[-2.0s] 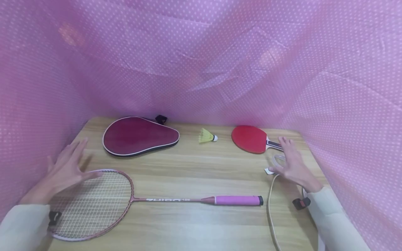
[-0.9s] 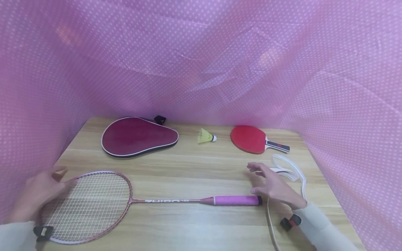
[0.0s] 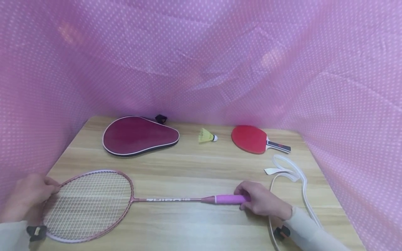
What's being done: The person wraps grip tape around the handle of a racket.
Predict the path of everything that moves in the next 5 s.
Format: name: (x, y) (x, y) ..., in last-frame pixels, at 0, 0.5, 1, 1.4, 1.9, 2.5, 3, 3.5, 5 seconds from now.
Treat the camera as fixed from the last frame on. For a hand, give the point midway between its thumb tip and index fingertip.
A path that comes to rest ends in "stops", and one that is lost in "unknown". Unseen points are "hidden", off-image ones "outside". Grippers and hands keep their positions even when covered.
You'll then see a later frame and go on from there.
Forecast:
pink badminton racket: (154, 200) (157, 196) (165, 177) (178, 162) (186, 145) (187, 122) (173, 113) (153, 120) (141, 130)
left hand: (56, 188) (58, 185) (68, 162) (79, 145) (88, 122) (110, 108) (194, 151) (200, 145) (193, 152)
right hand: (235, 201) (235, 196) (242, 180) (254, 166) (261, 155) (255, 147) (240, 152) (218, 159) (209, 164)

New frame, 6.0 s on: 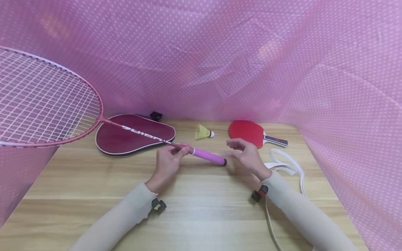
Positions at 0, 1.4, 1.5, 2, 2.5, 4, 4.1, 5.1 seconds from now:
white grip tape: (302, 184) (302, 184) (302, 184) (266, 199) (263, 198) (255, 197) (255, 197) (230, 212)
right hand: (225, 147) (274, 162) (274, 162) (263, 166) (260, 166) (253, 124) (250, 123) (188, 144)

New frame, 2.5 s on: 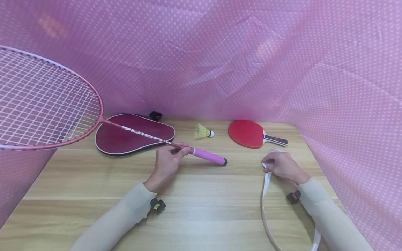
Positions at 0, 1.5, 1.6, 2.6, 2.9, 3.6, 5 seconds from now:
white grip tape: (263, 198) (256, 197) (256, 197) (237, 213) (237, 212) (247, 224) (238, 215)
right hand: (260, 166) (253, 124) (250, 123) (188, 145) (184, 146) stops

